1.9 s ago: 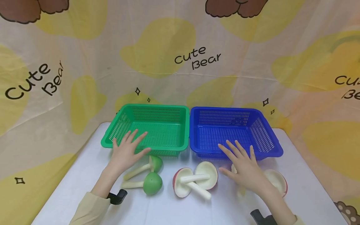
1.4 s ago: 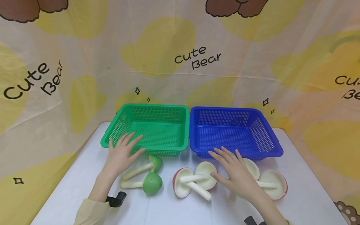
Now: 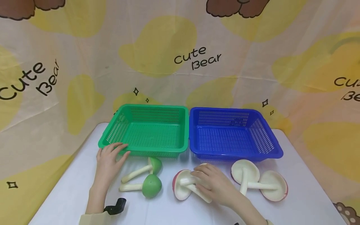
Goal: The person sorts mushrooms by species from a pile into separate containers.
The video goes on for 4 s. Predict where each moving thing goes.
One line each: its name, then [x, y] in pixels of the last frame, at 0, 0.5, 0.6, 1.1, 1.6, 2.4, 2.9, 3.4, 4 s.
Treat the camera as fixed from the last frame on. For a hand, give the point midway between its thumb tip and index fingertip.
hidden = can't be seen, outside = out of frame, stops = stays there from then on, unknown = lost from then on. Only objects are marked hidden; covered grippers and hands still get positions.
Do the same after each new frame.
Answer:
red-capped toy mushroom: [200, 176] [201, 177] [201, 177] [202, 178] [204, 176] [209, 170] [204, 161] [195, 149] [179, 135]
right hand: [192, 181] [190, 181] [190, 180] [190, 181] [192, 179] [195, 176] [193, 170] [184, 159] [167, 144]

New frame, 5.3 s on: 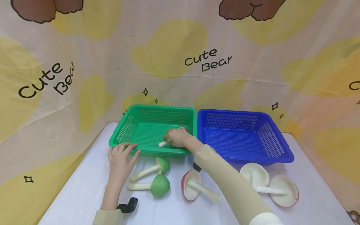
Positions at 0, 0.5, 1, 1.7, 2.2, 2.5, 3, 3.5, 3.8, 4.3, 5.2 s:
red-capped toy mushroom: [195, 186] [195, 186] [195, 186] [195, 186] [195, 186] [195, 186] [195, 186] [195, 185] [196, 185] [197, 186] [195, 175]
right hand: [166, 142] [162, 144] [168, 140] [179, 146] [186, 156] [191, 164] [195, 177] [198, 187] [200, 189] [201, 188] [201, 178]

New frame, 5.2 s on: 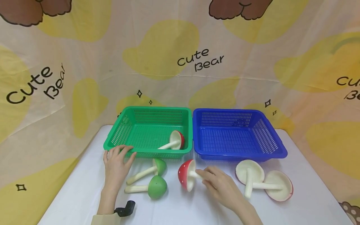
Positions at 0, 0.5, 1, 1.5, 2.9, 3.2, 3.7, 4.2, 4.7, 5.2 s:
red-capped toy mushroom: [192, 175] [185, 164] [178, 151] [170, 142] [157, 138] [157, 141] [157, 141] [153, 144] stops
right hand: [198, 178] [192, 166] [185, 154] [176, 144] [161, 140] [160, 143] [162, 141] [169, 137] [177, 140] [191, 145]

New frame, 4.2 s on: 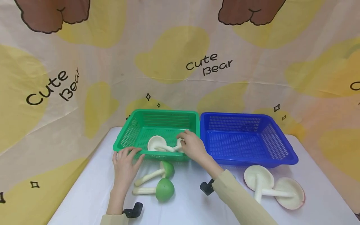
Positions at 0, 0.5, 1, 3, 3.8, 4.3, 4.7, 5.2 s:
red-capped toy mushroom: [259, 182] [259, 182] [259, 182] [258, 182] [256, 183] [245, 179] [239, 179] [231, 175]
right hand: [177, 140] [185, 143] [200, 148] [258, 184] [253, 186] [245, 184] [239, 183] [231, 180]

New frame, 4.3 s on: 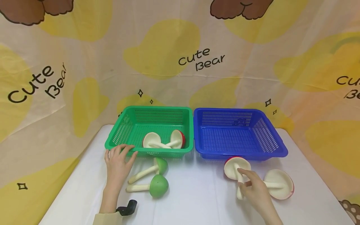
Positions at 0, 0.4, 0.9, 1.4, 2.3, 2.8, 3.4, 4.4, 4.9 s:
red-capped toy mushroom: [237, 173] [231, 174] [224, 170] [210, 155] [175, 127] [168, 126] [163, 124] [162, 131] [163, 131]
right hand: [237, 178] [231, 178] [224, 175] [212, 161] [176, 129] [167, 126] [161, 125] [163, 135] [167, 139]

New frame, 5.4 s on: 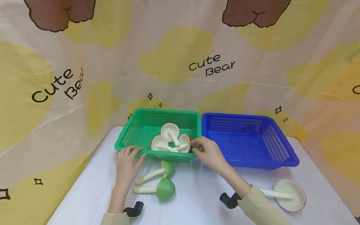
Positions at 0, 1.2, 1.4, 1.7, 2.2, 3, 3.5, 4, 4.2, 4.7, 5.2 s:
red-capped toy mushroom: [285, 195] [285, 195] [285, 195] [285, 195] [285, 194] [272, 180] [248, 158] [217, 135] [203, 128] [175, 123] [156, 125]
right hand: [190, 148] [236, 173] [243, 176] [254, 184] [267, 192] [257, 184] [235, 167] [208, 144] [195, 138] [168, 132] [152, 135]

